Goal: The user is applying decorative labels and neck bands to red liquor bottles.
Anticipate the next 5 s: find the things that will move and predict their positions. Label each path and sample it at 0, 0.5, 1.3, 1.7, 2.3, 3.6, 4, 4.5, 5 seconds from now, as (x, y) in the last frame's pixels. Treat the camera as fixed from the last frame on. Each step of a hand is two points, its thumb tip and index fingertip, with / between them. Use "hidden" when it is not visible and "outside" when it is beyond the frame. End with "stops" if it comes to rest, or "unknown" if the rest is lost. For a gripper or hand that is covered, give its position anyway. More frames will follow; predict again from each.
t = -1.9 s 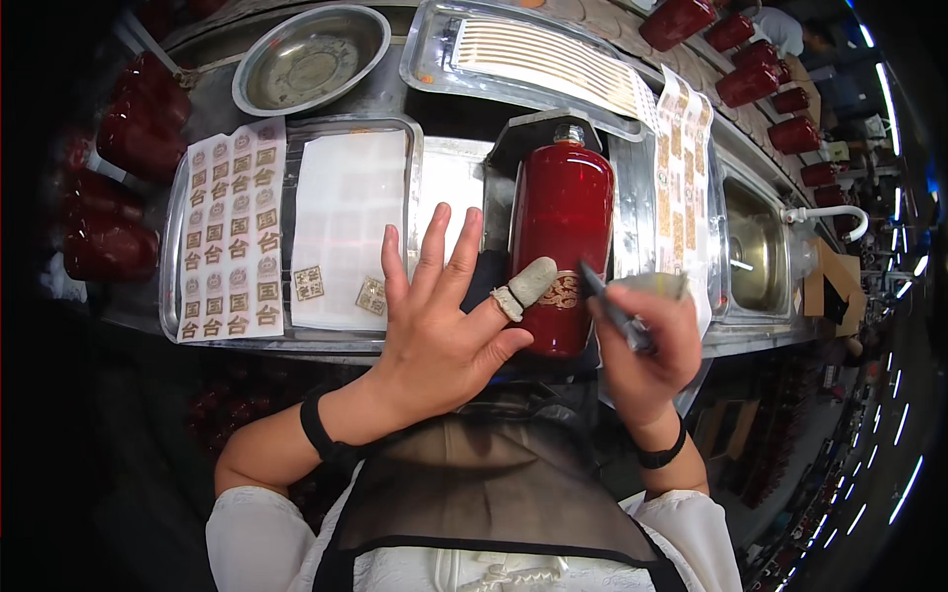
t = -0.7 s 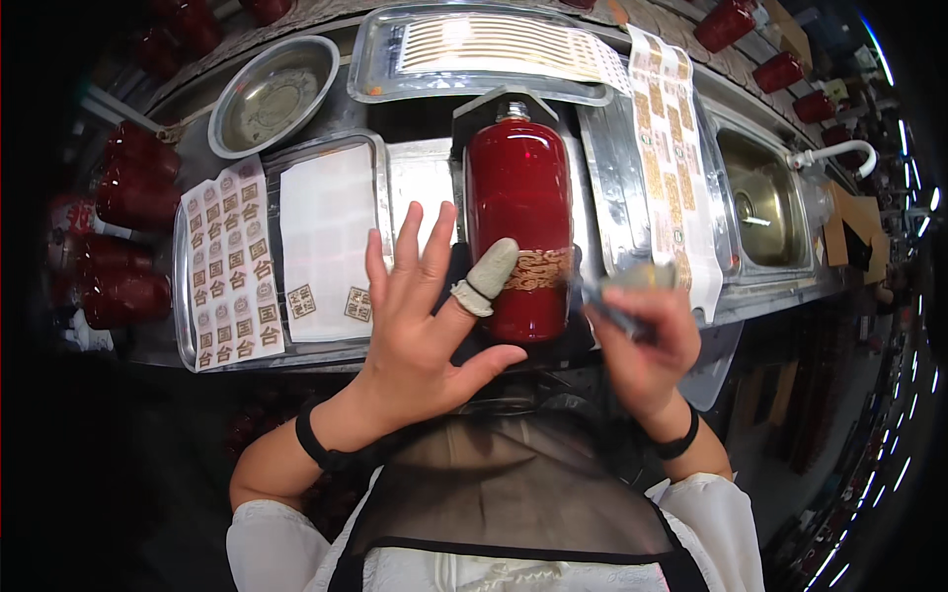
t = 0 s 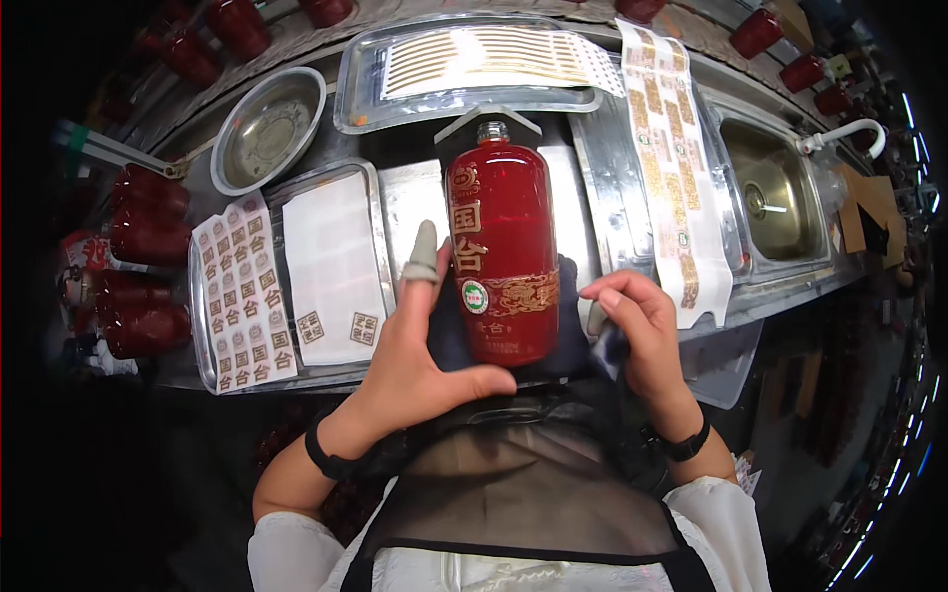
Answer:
left hand: (499, 355)/(434, 231) (493, 282)/(457, 217) (504, 294)/(464, 229) (500, 298)/(455, 219) (504, 300)/(464, 228) (492, 288)/(456, 212) (504, 288)/(464, 257) (515, 306)/(471, 236) (520, 320)/(473, 244)
right hand: (600, 294)/(586, 288) (542, 284)/(558, 292) (521, 308)/(561, 289) (543, 292)/(556, 290) (541, 304)/(521, 273) (572, 293)/(579, 301) (578, 286)/(586, 294) (556, 294)/(571, 272) (554, 282)/(561, 269)

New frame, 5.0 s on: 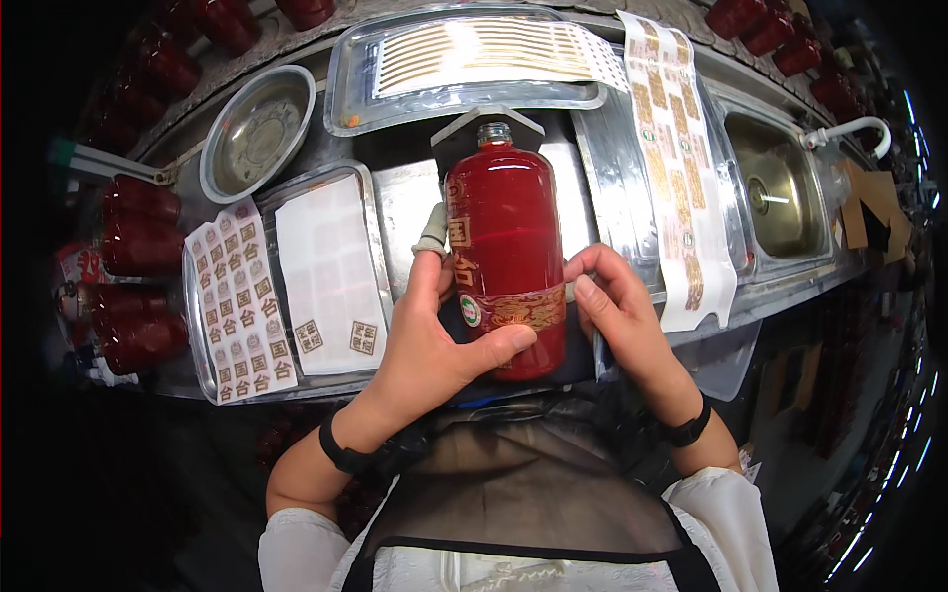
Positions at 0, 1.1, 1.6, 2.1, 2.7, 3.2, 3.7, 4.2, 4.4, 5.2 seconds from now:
left hand: (528, 331)/(478, 249) (512, 319)/(446, 217) (507, 318)/(446, 223) (510, 321)/(458, 231) (519, 322)/(471, 250) (468, 342)/(421, 230) (507, 312)/(471, 231) (502, 310)/(470, 229) (505, 308)/(466, 229) (502, 309)/(444, 217)
right hand: (563, 289)/(569, 274) (552, 288)/(555, 273) (546, 306)/(548, 274) (544, 312)/(554, 275) (554, 285)/(558, 266) (567, 313)/(586, 262) (602, 294)/(620, 269) (585, 282)/(599, 263) (588, 286)/(601, 267) (583, 359)/(585, 350)

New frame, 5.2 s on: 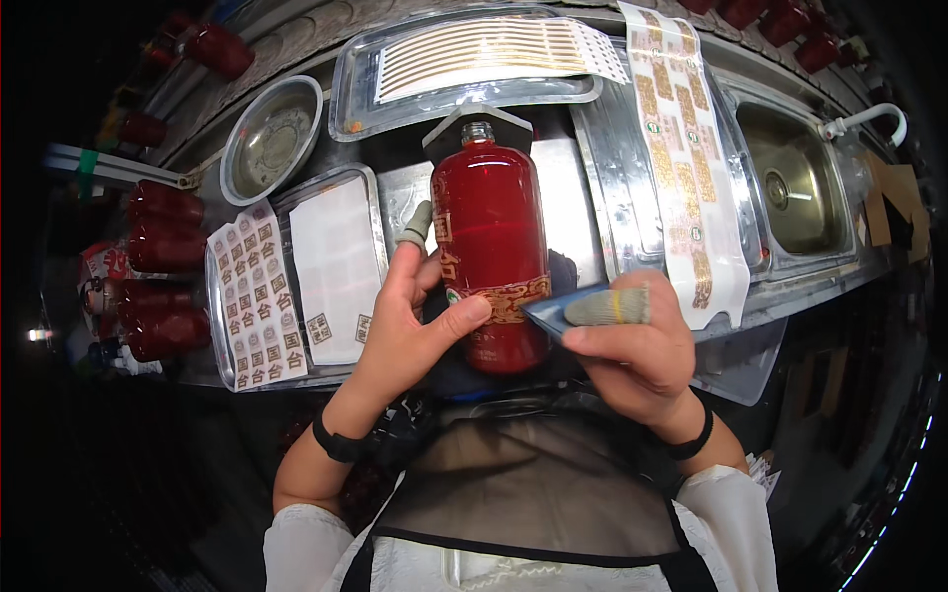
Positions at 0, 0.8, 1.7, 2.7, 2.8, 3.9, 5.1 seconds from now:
red liquor bottle: (492, 252) (501, 249) (505, 245) (510, 243) (509, 242) (499, 233) (499, 249)
blue-gray squeegee: (560, 314) (593, 318) (569, 371) (622, 304) (623, 299) (534, 336) (625, 126)
gold patterned band label: (507, 300) (484, 300) (540, 297) (500, 299) (497, 297) (537, 294) (531, 295)
left hand: (489, 302)/(442, 215) (497, 370)/(507, 288) (511, 369)/(501, 280) (507, 373)/(542, 287) (508, 373)/(540, 288) (509, 367)/(510, 266) (427, 286)/(380, 187)
right hand: (572, 354)/(566, 344) (578, 319)/(602, 302) (554, 384)/(559, 374) (607, 312)/(634, 291) (610, 303)/(637, 283) (535, 361)/(534, 351) (624, 74)/(623, 85)

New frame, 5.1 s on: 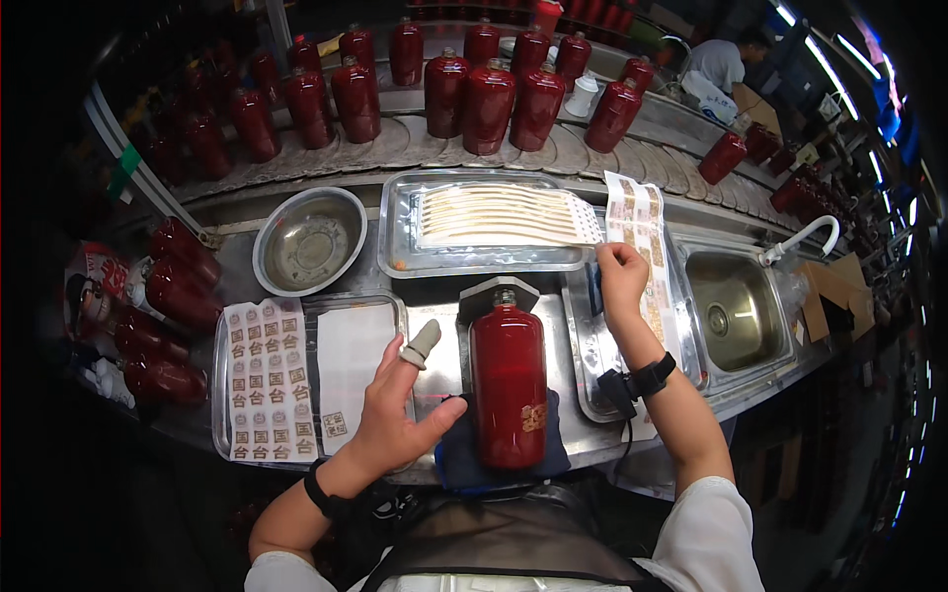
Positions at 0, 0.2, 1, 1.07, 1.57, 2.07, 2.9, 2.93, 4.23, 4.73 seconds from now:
blue-gray squeegee: (594, 287) (589, 288) (657, 430) (652, 434) (578, 493) hidden hidden hidden hidden hidden
thin gold strip: (511, 240) (518, 242) (568, 404) (564, 418) (532, 484) (518, 456) (526, 452) (526, 452) (510, 453) (511, 448)
left hand: (458, 405)/(431, 329) (431, 327)/(427, 280) (492, 427)/(512, 367) (501, 438)/(515, 376) (527, 492)/(558, 448) (494, 470)/(489, 419) (505, 458)/(473, 389) (505, 458)/(473, 389) (482, 470)/(473, 417) (476, 491)/(490, 461)
right hand: (598, 246)/(596, 254) (582, 237)/(581, 245) (662, 395)/(654, 402) (654, 406)/(647, 408) (556, 491)/(549, 479) (551, 462)/(556, 461) (555, 454)/(561, 458) (555, 454)/(561, 458) (527, 456)/(553, 450) (528, 454)/(554, 448)

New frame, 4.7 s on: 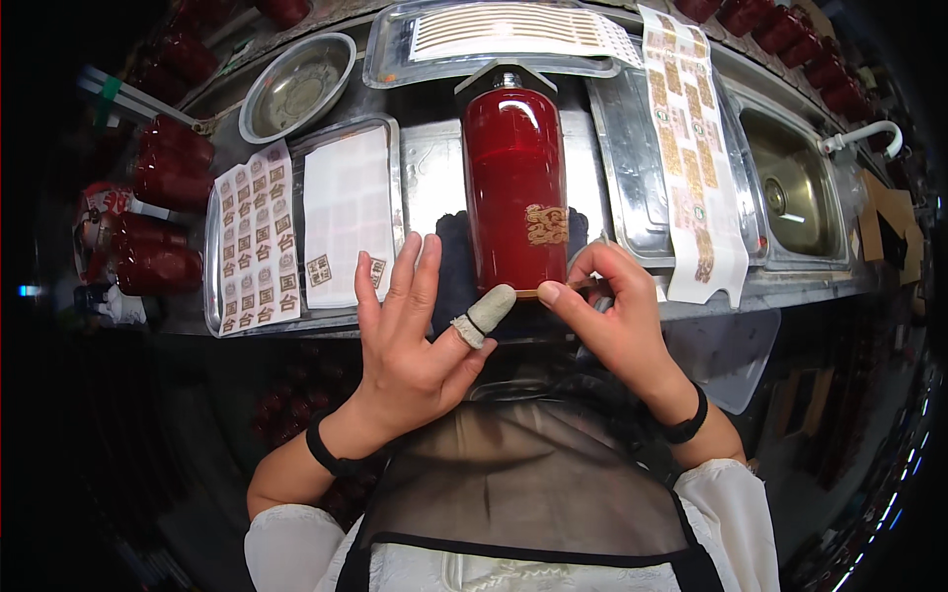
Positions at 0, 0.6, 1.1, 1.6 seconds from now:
thin gold strip: (529, 293) (557, 289) (534, 293) (549, 293)
left hand: (475, 343)/(492, 298) (498, 323)/(523, 298) (514, 296)/(510, 217) (483, 326)/(502, 287)
right hand: (543, 290)/(580, 288) (576, 286)/(581, 287) (574, 295)/(579, 291) (584, 295)/(590, 298)

